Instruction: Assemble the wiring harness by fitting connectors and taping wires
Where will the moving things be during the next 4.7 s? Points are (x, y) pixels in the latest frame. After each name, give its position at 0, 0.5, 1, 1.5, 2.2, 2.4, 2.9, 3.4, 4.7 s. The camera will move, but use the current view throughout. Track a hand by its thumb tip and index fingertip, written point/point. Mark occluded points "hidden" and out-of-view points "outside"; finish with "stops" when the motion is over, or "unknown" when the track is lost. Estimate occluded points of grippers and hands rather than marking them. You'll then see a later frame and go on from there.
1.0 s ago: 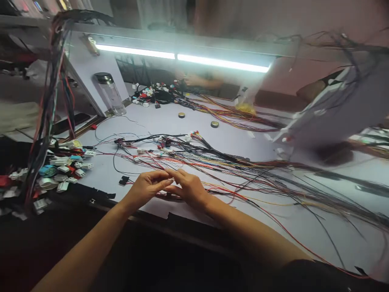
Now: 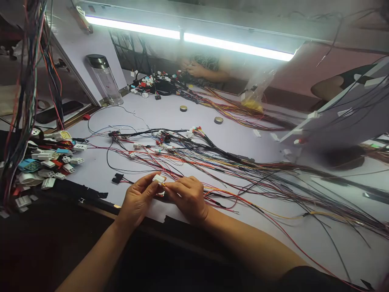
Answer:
white plastic connector housing: (159, 179) (156, 177) (153, 178) (142, 175) (132, 184) (134, 183) (138, 181) stops
long yellow wire: (258, 208) (255, 205) (253, 207) (245, 219) (213, 230) (207, 226) (227, 231) (227, 230) (215, 230)
multicolored wiring harness with connectors: (225, 161) (225, 161) (225, 161) (225, 161) (225, 161) (225, 161) (226, 159) (225, 158) (231, 156)
left hand: (158, 182)/(158, 173) (154, 182)/(157, 173) (149, 181)/(154, 174) (139, 179)/(142, 172) (129, 185)/(132, 180) (132, 184)/(134, 178) (135, 181)/(136, 177) (136, 180)/(137, 177) (135, 184)/(137, 179)
right hand: (165, 189)/(165, 187) (165, 190)/(162, 186) (162, 199)/(155, 192) (169, 199)/(162, 192) (195, 186)/(192, 186) (184, 187)/(182, 184) (204, 150)/(204, 142) (206, 145)/(210, 141) (177, 163)/(179, 156)

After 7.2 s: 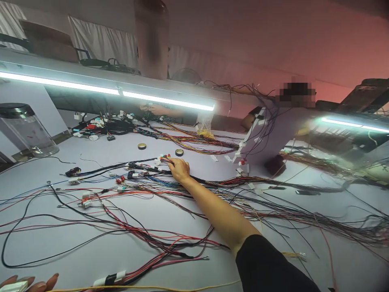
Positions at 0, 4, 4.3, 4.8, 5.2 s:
black sleeved cable with small white tip: hidden (154, 148) (152, 154) (139, 154) (137, 160)
right hand: (169, 163)/(168, 161) (161, 161)/(161, 163) (158, 166)/(160, 164) (156, 168)/(156, 164) (151, 176)/(152, 168)

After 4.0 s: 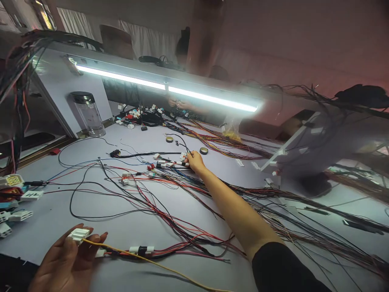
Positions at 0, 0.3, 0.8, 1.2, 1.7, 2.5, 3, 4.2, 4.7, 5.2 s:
long yellow wire: (191, 281) (200, 289) (210, 286) (205, 286) (198, 285) (184, 278) (190, 283) (110, 245) (116, 244) (118, 245)
black sleeved cable with small white tip: (183, 140) (180, 146) (170, 144) (168, 149) (165, 150) (134, 181) (136, 200) (141, 210) stops
left hand: (78, 234)/(84, 228) (78, 236)/(82, 228) (80, 234)/(84, 228) (76, 232)/(83, 227) (77, 234)/(83, 228) (71, 240)/(77, 230) (71, 240)/(79, 231) (71, 241)/(77, 230) (73, 238)/(81, 228) (75, 235)/(83, 230)
right hand: (188, 153)/(188, 156) (185, 158)/(186, 156) (183, 160)/(183, 156) (178, 166)/(180, 159) (177, 161)/(177, 154) (153, 177)/(151, 179) (162, 195)/(157, 196) (110, 222)/(116, 220) (112, 224)/(118, 221) (109, 226)/(116, 220)

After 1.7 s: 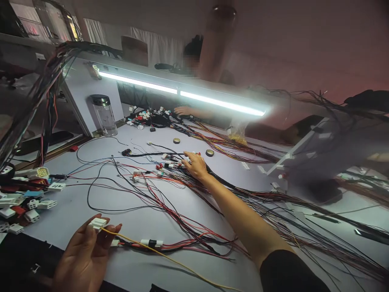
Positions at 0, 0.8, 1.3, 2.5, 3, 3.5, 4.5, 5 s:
long yellow wire: (204, 280) (191, 271) (196, 276) (123, 236) (127, 236) stops
black sleeved cable with small white tip: (171, 151) (144, 179) (145, 196) (149, 206) (150, 208) (151, 207) stops
left hand: (94, 224)/(98, 220) (89, 228)/(94, 221) (89, 229)/(95, 221) (89, 230)/(94, 220) (92, 227)/(97, 219) (92, 225)/(98, 221) (90, 228)/(94, 222) (92, 224)/(99, 219)
right hand: (183, 162)/(183, 155) (162, 176)/(160, 178) (170, 193)/(165, 194) (122, 216)/(126, 214) (124, 217)/(129, 216) (122, 219)/(128, 214) (124, 216)/(130, 213) (128, 216)/(128, 217)

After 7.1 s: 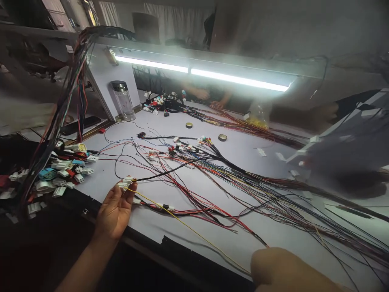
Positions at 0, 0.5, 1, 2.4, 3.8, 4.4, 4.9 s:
long yellow wire: (210, 243) (209, 245) (218, 244) (209, 233) (210, 235) (203, 229) (205, 233)
black sleeved cable with small white tip: (167, 172) (166, 173) (166, 172) (157, 169) stops
thin dark wire with metal terminal: hidden hidden hidden (196, 184) (183, 188) (181, 185) (169, 181)

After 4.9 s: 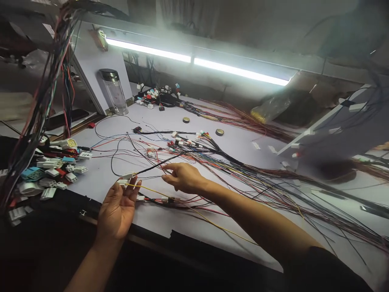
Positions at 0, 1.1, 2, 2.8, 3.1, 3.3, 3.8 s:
white plastic connector housing: (123, 182) (122, 183) (130, 149) (119, 159) (117, 164) (119, 165) (115, 168)
long yellow wire: (213, 223) (213, 230) (200, 218) (205, 228) (202, 233) (186, 227) (180, 217)
black sleeved cable with small white tip: (160, 165) (159, 162) (158, 136) (154, 154) (153, 157) (154, 158) (154, 155)
thin dark wire with metal terminal: (173, 176) (167, 179) (181, 168) (205, 136) (178, 167) (180, 178) (180, 184)
left hand: (120, 183)/(123, 182) (120, 184)/(121, 184) (127, 149)/(128, 148) (116, 161)/(118, 160) (117, 164)/(119, 162) (117, 166)/(120, 165) (111, 167)/(116, 166)
right hand: (164, 177)/(161, 170) (145, 176)/(147, 185) (163, 170)/(157, 178) (188, 64)/(174, 85) (135, 151)/(138, 165) (143, 163)/(145, 175) (137, 163)/(138, 173)

